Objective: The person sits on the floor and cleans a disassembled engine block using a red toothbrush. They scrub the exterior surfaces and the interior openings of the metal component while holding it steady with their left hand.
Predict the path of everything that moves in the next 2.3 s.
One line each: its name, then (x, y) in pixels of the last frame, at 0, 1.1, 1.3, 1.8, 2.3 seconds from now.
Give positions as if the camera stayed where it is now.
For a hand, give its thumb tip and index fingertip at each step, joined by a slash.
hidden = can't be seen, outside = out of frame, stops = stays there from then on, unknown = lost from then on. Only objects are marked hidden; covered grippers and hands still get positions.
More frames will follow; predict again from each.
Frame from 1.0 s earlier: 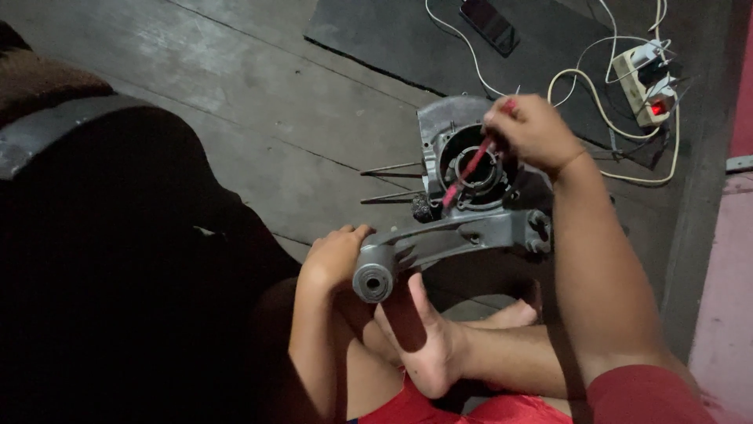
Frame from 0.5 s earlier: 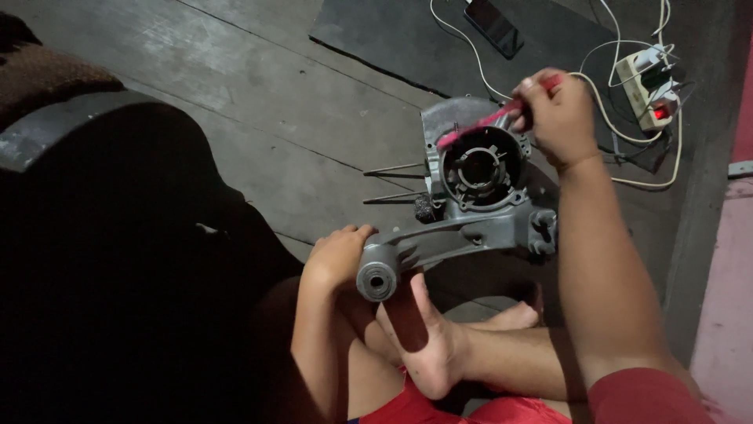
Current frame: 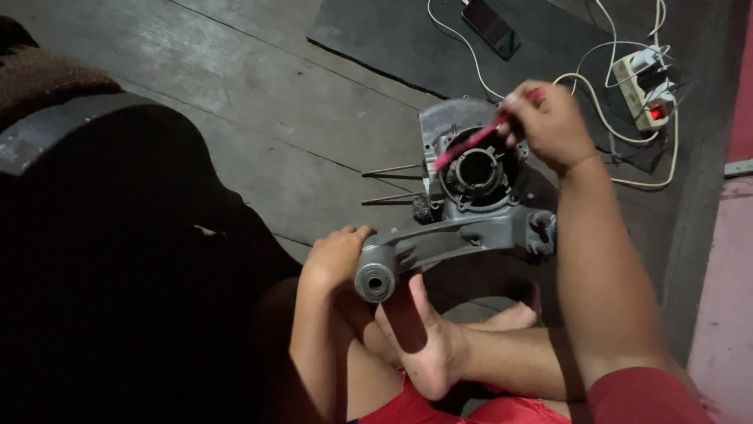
red toothbrush: (489, 130) (491, 126) (482, 139) (493, 118) (481, 149)
right hand: (508, 100)/(503, 115) (510, 100)/(504, 111) (502, 106)/(498, 120) (517, 88)/(508, 100) (498, 107)/(498, 126)

